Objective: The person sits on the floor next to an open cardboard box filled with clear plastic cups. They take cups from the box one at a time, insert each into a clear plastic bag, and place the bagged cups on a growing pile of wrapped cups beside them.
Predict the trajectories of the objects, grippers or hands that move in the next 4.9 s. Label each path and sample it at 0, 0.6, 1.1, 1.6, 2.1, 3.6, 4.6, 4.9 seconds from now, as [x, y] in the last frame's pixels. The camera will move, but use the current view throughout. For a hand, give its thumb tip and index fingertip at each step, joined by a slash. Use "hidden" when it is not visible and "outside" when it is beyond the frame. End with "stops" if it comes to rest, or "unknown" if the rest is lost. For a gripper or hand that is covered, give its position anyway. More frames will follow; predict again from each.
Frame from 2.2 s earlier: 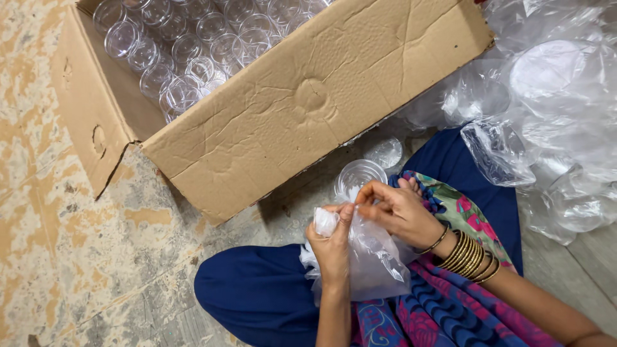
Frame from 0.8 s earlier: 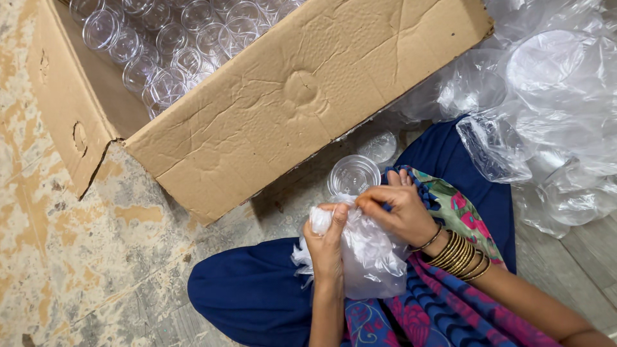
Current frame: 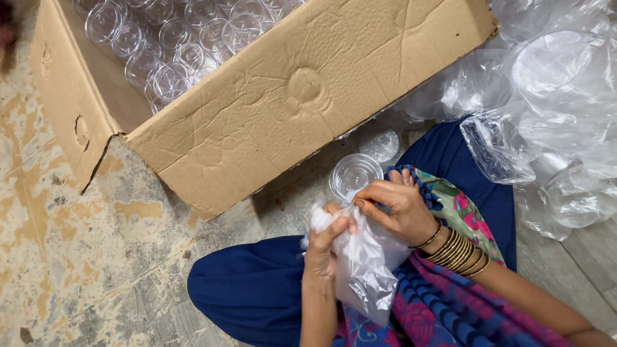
bunch of clear plastic bags: [355, 255] [299, 223] [295, 223] [316, 220] [338, 233] [322, 226] [329, 221] [341, 211]
clear plastic cup: [356, 179] [356, 179] [354, 180] [348, 209] [370, 234] hidden hidden hidden
clear plastic cup: hidden hidden hidden [345, 174] [345, 174] [345, 174] [338, 203] [406, 172]
clear plastic bag: [371, 270] [365, 211] [356, 196] [348, 227] [370, 241] hidden hidden hidden
clear plastic bag: hidden hidden hidden hidden hidden [364, 201] [339, 222] [408, 171]
left hand: [344, 222]/[340, 221] [350, 198]/[339, 180] [344, 175]/[328, 162] [319, 190]/[321, 194] [328, 191]/[335, 194] [347, 198]/[341, 187] [315, 194]/[317, 190] [327, 191]/[327, 187]
right hand: [363, 203]/[361, 198] [396, 183]/[385, 163] [379, 176]/[372, 161] [368, 198]/[347, 175] [389, 184]/[389, 199] [387, 181]/[377, 166] [349, 191]/[345, 194] [453, 120]/[450, 131]

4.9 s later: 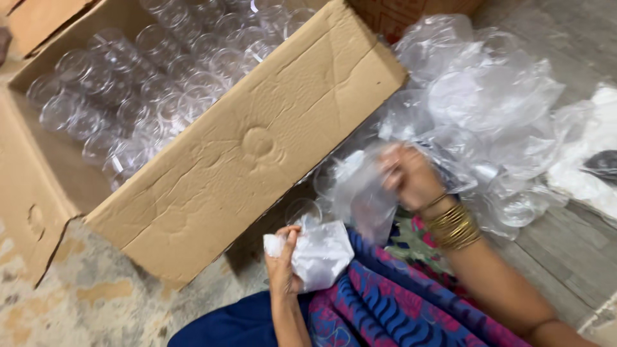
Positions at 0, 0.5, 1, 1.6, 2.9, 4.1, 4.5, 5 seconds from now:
bunch of clear plastic bags: [314, 253] [318, 252] [317, 262] [319, 263] [319, 270] [323, 258] [316, 260] [315, 263]
clear plastic cup: [364, 204] [423, 137] hidden hidden hidden hidden hidden hidden
clear plastic bag: [366, 202] [423, 137] hidden hidden hidden hidden hidden hidden
left hand: [297, 235]/[297, 231] [297, 233]/[303, 231] [298, 239]/[295, 239] [297, 237]/[294, 240] [303, 247]/[298, 244] [311, 232]/[307, 225] [299, 230]/[297, 231] [303, 231]/[302, 235]
right hand: [395, 152]/[394, 161] [363, 182]/[374, 149] [313, 238]/[311, 231] [313, 237]/[308, 233] [312, 237]/[309, 234] [315, 213]/[307, 214] [310, 222]/[304, 217] [312, 224]/[306, 219]

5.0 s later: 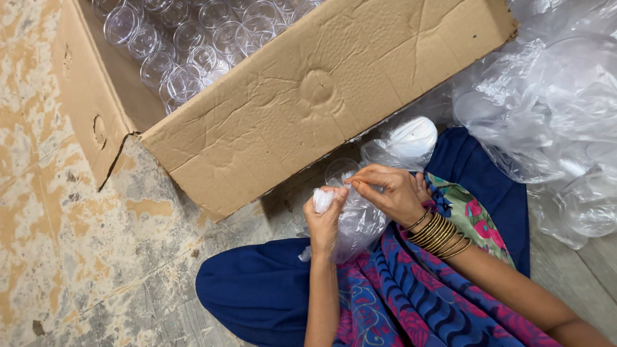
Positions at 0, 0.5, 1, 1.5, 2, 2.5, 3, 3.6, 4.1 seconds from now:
bunch of clear plastic bags: [351, 224] [354, 223] [358, 240] [323, 213] [321, 213] [325, 220] [333, 228] [296, 212] [265, 193]
clear plastic cup: [342, 174] [342, 174] [342, 174] [347, 178] [336, 184] [325, 183] [343, 212] [569, 70] hidden
clear plastic bag: [359, 218] [361, 219] [364, 216] [358, 200] [339, 196] [331, 198] [341, 224] [566, 71] hidden
left hand: [344, 190]/[341, 194] [345, 193]/[341, 194] [345, 208]/[346, 209] [347, 180]/[337, 170] [323, 178]/[320, 179] [305, 177]/[309, 190] [319, 185]/[326, 190] [274, 170]/[275, 166] [253, 146]/[256, 146]
right hand: [356, 185]/[350, 179] [357, 186]/[356, 181] [379, 167]/[369, 165] [370, 185]/[368, 168] [345, 183]/[347, 186] [339, 171]/[331, 152] [356, 196]/[356, 200] outside/[608, 52] [511, 79]/[538, 62]

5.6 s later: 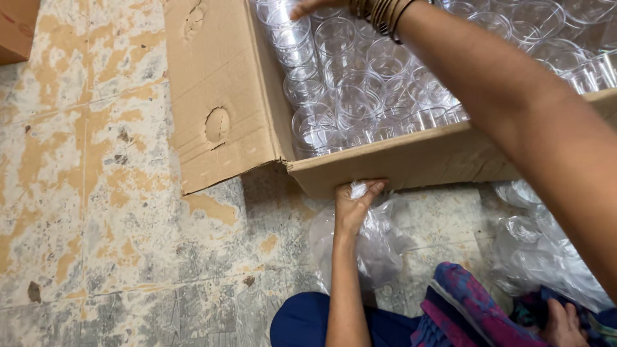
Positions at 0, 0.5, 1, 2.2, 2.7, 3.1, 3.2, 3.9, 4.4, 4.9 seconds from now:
clear plastic cup: [281, 14] hidden hidden [462, 239] stops
clear plastic cup: hidden hidden hidden [356, 84] [356, 84] [356, 84] [356, 84] [356, 84] [312, 82] [414, 83]
left hand: [381, 185]/[381, 177] [382, 184]/[383, 177] [373, 181]/[373, 175] [366, 184]/[365, 177] [367, 187]/[367, 181] [370, 186]/[370, 179] [370, 185]/[370, 178] [371, 184]/[373, 178] [375, 185]/[376, 178] [372, 180]/[374, 175]

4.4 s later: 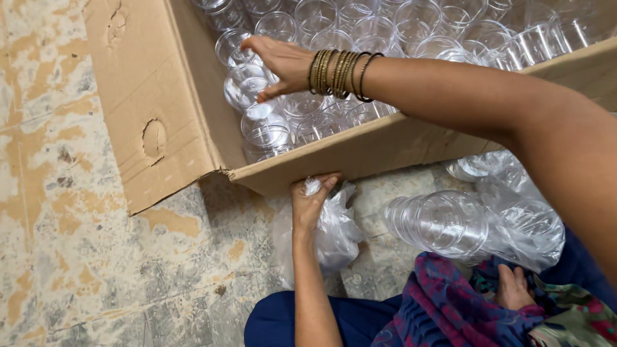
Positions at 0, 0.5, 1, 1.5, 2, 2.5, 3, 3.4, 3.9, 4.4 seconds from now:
bunch of clear plastic bags: [326, 229] [328, 225] [328, 241] [396, 327] outside outside outside [385, 299] [423, 316] outside
clear plastic cup: [255, 82] [338, 81] [469, 234] [475, 238] [475, 238] [475, 238] [475, 238] [452, 213] [483, 260] outside
clear plastic bag: hidden hidden hidden hidden outside outside [523, 345] [473, 268] [496, 291] outside
left hand: [334, 179]/[335, 172] [331, 175]/[333, 169] [328, 185]/[328, 180] [378, 289]/[389, 267] [439, 309]/[439, 306] outside [450, 321]/[448, 316] [469, 223]/[428, 195] [494, 238]/[471, 219] [462, 306]/[466, 299]
right hand: [261, 109]/[244, 48] [350, 128]/[309, 37] [466, 267]/[451, 201] outside/[460, 328] [483, 329]/[478, 318] [484, 310]/[473, 308] [532, 294]/[529, 265] [471, 222]/[456, 202] [484, 235]/[477, 214] [539, 338]/outside

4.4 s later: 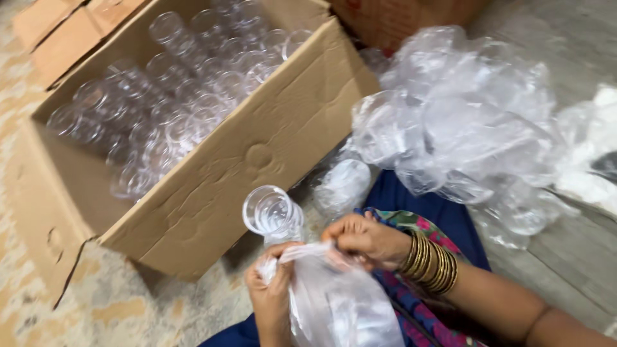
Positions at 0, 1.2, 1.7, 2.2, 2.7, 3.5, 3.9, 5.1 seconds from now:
bunch of clear plastic bags: [323, 299] [317, 291] [316, 293] [313, 291] [309, 297] [326, 301] [265, 279] [297, 271]
clear plastic cup: [271, 212] [271, 212] [271, 212] [271, 212] [271, 212] [271, 212] [271, 212] [341, 242]
clear plastic cup: [347, 308] [368, 136] hidden hidden hidden hidden hidden hidden
clear plastic bag: [342, 299] [373, 141] hidden hidden hidden hidden hidden hidden
clear plastic bag: hidden hidden [319, 268] [323, 268] [320, 273] [331, 268] [307, 230] [342, 242]
left hand: [290, 253]/[295, 248] [299, 250]/[296, 248] [284, 249]/[285, 245] [290, 249]/[287, 248] [289, 250]/[286, 252] [290, 265]/[302, 256] [273, 235]/[265, 224] [279, 245]/[285, 241]
right hand: [329, 247]/[327, 258] [303, 222]/[305, 224] [302, 243]/[305, 241] [305, 246]/[301, 240] [303, 245]/[298, 240] [305, 227]/[303, 226] [319, 208]/[305, 187] [347, 199]/[347, 206]

